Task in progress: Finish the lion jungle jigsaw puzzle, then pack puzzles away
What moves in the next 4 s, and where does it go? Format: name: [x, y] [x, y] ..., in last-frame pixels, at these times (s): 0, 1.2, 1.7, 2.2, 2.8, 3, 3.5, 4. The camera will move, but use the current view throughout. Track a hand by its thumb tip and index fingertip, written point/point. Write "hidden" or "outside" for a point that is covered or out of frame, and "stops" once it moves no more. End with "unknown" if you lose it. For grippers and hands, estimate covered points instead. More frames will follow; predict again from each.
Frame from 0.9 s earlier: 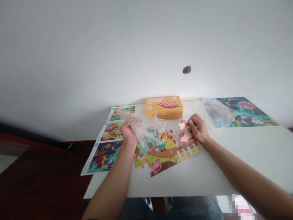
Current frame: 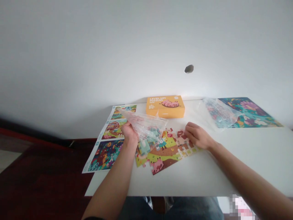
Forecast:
clear plastic bag of puzzle pieces: [145, 129] [145, 129] [146, 129] [146, 128] [161, 135] [164, 137] [162, 139] [156, 133]
handful of cow puzzle pieces: [184, 137] [201, 138] [196, 154] [192, 155] [191, 142] [191, 143] [183, 140] [160, 133]
right hand: [187, 130]/[189, 135] [195, 128]/[198, 132] [188, 155]/[192, 146] [183, 151]/[191, 145] [184, 133]/[196, 134] [184, 133]/[196, 135] [172, 129]/[183, 134] [154, 121]/[160, 129]

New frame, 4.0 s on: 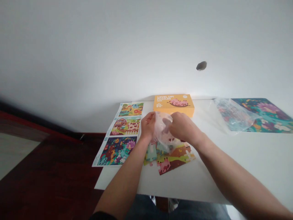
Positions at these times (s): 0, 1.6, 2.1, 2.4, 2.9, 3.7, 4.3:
clear plastic bag of puzzle pieces: [164, 133] [160, 118] [143, 93] [129, 91] [133, 91] [167, 105] [174, 108]
farm jigsaw puzzle: [169, 156] [169, 156] [169, 156] [164, 148] [176, 143] [179, 145] [180, 147]
right hand: [163, 121]/[168, 128] [179, 104]/[183, 116] [183, 100]/[173, 111] [163, 157]/[159, 136] [180, 157]/[177, 138] [193, 146]/[187, 133] [191, 142]/[191, 133]

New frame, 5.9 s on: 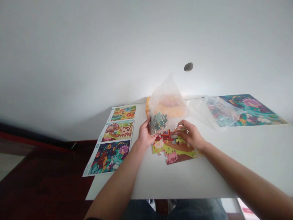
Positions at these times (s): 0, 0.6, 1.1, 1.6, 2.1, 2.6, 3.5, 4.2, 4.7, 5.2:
clear plastic bag of puzzle pieces: [166, 109] [166, 108] [166, 108] [166, 107] [166, 107] [167, 107] [166, 107] [166, 107] [165, 109] [177, 121]
farm jigsaw puzzle: [174, 149] [174, 150] [174, 150] [173, 153] [172, 154] [171, 154] [173, 159] stops
handful of farmer puzzle pieces: [180, 136] [182, 138] [182, 141] [180, 142] [179, 143] [177, 149] [183, 152] [169, 141] [199, 117] [187, 124]
left hand: [152, 117]/[156, 117] [152, 117]/[156, 118] [152, 117]/[157, 116] [152, 117]/[157, 116] [152, 118]/[157, 117] [152, 118]/[158, 116] [152, 118]/[157, 117] [152, 117]/[158, 117] [150, 117]/[153, 116] [161, 124]/[162, 121]
right hand: [176, 132]/[179, 129] [184, 143]/[178, 134] [182, 147]/[183, 140] [180, 147]/[181, 140] [179, 148]/[181, 143] [179, 154]/[179, 150] [178, 148]/[178, 144] [167, 146]/[170, 139] [195, 115]/[200, 114] [189, 123]/[187, 113]

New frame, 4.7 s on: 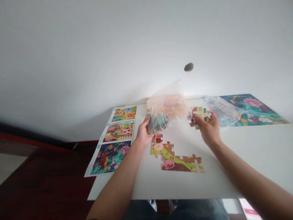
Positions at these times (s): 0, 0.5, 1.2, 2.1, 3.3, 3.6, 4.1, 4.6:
clear plastic bag of puzzle pieces: [166, 109] [178, 121] [177, 124] [174, 120] [158, 115] [155, 114] [149, 113] [152, 114]
farm jigsaw puzzle: [174, 160] [174, 160] [174, 160] [174, 160] [174, 160] [172, 158] [171, 150] [170, 149]
handful of farmer puzzle pieces: [200, 117] [188, 124] hidden hidden hidden hidden hidden hidden
pink pig puzzle pieces: [168, 164] [168, 164] [168, 164] [168, 164] [168, 164] [168, 163] [170, 155] [171, 153]
left hand: [151, 118]/[153, 116] [162, 124]/[163, 121] [159, 126]/[164, 121] [158, 123]/[164, 122] unknown
right hand: [196, 116]/[201, 114] [190, 124]/[187, 114] [203, 123]/[198, 117] [190, 120]/[187, 125] [199, 178]/[180, 160] [177, 169]/[172, 150] [186, 151]/[184, 143] [179, 151]/[174, 138]

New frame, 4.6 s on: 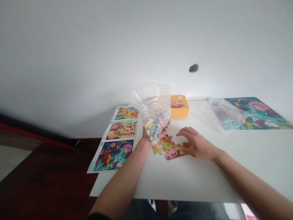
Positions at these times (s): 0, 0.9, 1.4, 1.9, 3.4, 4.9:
farm jigsaw puzzle: [172, 149] [169, 150] [158, 148] stops
pink pig puzzle pieces: [173, 153] [173, 153] [178, 140] [185, 129] [179, 138] [178, 141]
left hand: [151, 119]/[162, 119] [152, 119]/[162, 116] [153, 120]/[164, 117] [152, 121]/[164, 118] [153, 120]/[160, 117] [150, 119]/[156, 114]
right hand: [181, 152]/[177, 139] [173, 161]/[167, 144] [180, 144]/[178, 143] [185, 128]/[185, 130] [178, 140]/[176, 139] [177, 140]/[174, 136]

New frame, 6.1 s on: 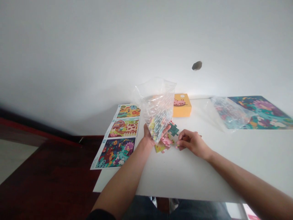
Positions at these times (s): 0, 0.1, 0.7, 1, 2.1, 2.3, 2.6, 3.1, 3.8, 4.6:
clear plastic bag of puzzle pieces: [157, 111] [156, 111] [147, 109] [147, 109] [147, 109] [147, 109] [147, 109] [147, 109] [152, 110] [150, 109]
farm jigsaw puzzle: [160, 147] [160, 147] [163, 146] [162, 146] [173, 145] [173, 146] [174, 148] [173, 151] [179, 140] [190, 133]
left hand: [153, 119]/[161, 116] [152, 119]/[158, 114] [144, 117]/[151, 110] [144, 116]/[150, 109] [144, 116]/[151, 110] [144, 116]/[152, 110] [144, 116]/[150, 110] [144, 117]/[151, 109] [149, 117]/[157, 113] [149, 117]/[159, 115]
right hand: [177, 142]/[181, 141] [177, 142]/[181, 140] [167, 156]/[162, 142] [167, 155]/[162, 145] [171, 156]/[170, 141] [175, 153]/[170, 134] [174, 148]/[176, 146] [170, 160]/[172, 152] [177, 144]/[179, 143] [189, 138]/[191, 132]

